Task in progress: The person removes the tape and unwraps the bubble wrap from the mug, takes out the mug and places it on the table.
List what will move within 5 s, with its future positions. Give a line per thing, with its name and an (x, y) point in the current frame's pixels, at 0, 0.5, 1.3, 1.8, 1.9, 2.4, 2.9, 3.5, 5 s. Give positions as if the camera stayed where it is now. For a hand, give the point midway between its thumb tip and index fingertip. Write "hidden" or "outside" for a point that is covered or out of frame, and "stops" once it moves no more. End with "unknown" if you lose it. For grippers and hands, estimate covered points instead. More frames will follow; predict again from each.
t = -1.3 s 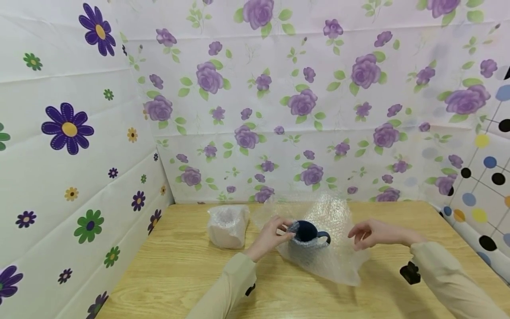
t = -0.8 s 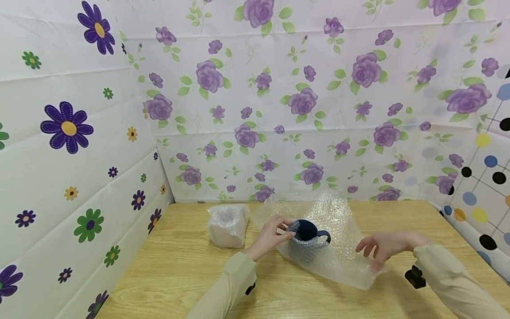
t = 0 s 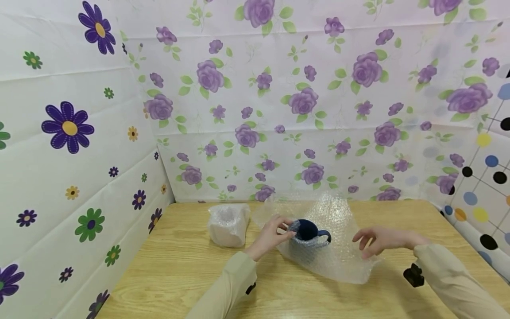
right hand: (352, 245) (343, 232) (321, 221) (310, 220) (309, 220) (309, 222) stops

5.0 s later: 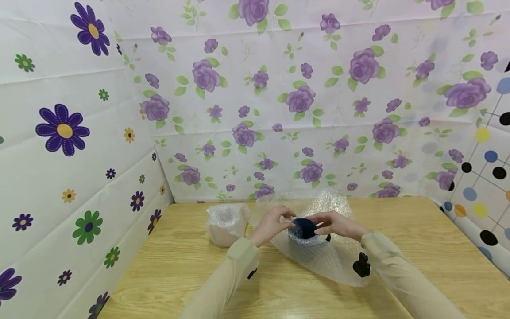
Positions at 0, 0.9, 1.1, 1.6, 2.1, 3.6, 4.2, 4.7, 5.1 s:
clear bubble wrap sheet: (317, 245) (314, 244) (313, 244) (311, 244) (309, 244) (306, 251) stops
left hand: (291, 219) (273, 226) (270, 232) (264, 240) (257, 238) (265, 269) stops

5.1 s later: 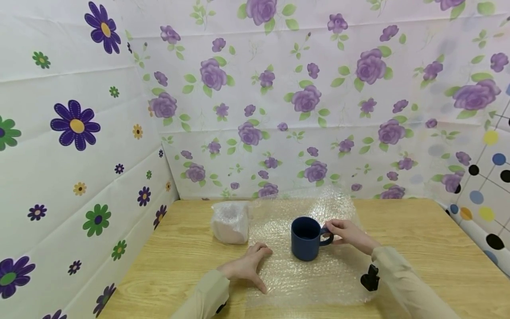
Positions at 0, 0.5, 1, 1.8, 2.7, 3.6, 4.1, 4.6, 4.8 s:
dark blue mug: (306, 238) (306, 239) (308, 238) (330, 228) (359, 221) (389, 218) (391, 223) stops
right hand: (319, 226) (320, 230) (322, 230) (345, 222) (375, 215) (405, 215) (406, 219) stops

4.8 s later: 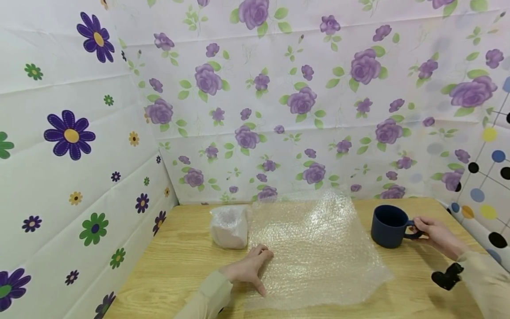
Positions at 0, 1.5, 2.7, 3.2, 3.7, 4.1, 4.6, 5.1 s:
left hand: (268, 270) (267, 270) (268, 267) (266, 250) (261, 234) (252, 224) (233, 217) (221, 216)
right hand: (404, 221) (404, 207) (374, 200) (358, 199) (335, 199) (317, 201) (296, 207) (278, 216)

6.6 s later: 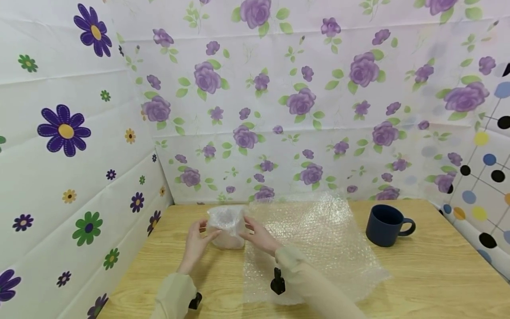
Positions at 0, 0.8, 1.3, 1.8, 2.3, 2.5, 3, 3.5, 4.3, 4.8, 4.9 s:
bubble-wrapped pale mug: (227, 227) (227, 227) (222, 223) (225, 221) (237, 220) (242, 220) (255, 219) (269, 220) (287, 226) (294, 233) (294, 234)
left hand: (212, 223) (213, 222) (208, 218) (213, 213) (223, 210) (229, 209) (240, 208) (253, 209) (272, 213) (278, 219) (278, 220)
right hand: (239, 222) (237, 223) (232, 222) (235, 218) (245, 216) (250, 216) (263, 218) (276, 221) (295, 227) (300, 234) (300, 235)

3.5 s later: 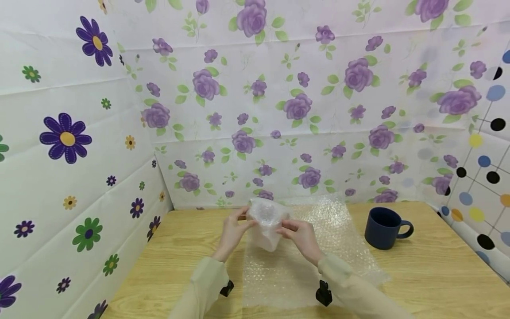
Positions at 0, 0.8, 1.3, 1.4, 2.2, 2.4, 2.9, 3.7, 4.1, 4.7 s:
bubble-wrapped pale mug: (267, 223) (286, 230) (292, 236) (292, 237) (294, 237) (293, 237) (292, 238) (298, 234) (302, 238) (303, 239)
left hand: (252, 212) (271, 216) (277, 223) (276, 224) (273, 227) (273, 228) (275, 226) (281, 223) (284, 225) (284, 227)
right hand: (274, 225) (293, 231) (299, 237) (299, 238) (315, 225) (311, 224) (305, 224) (311, 222) (314, 225) (315, 227)

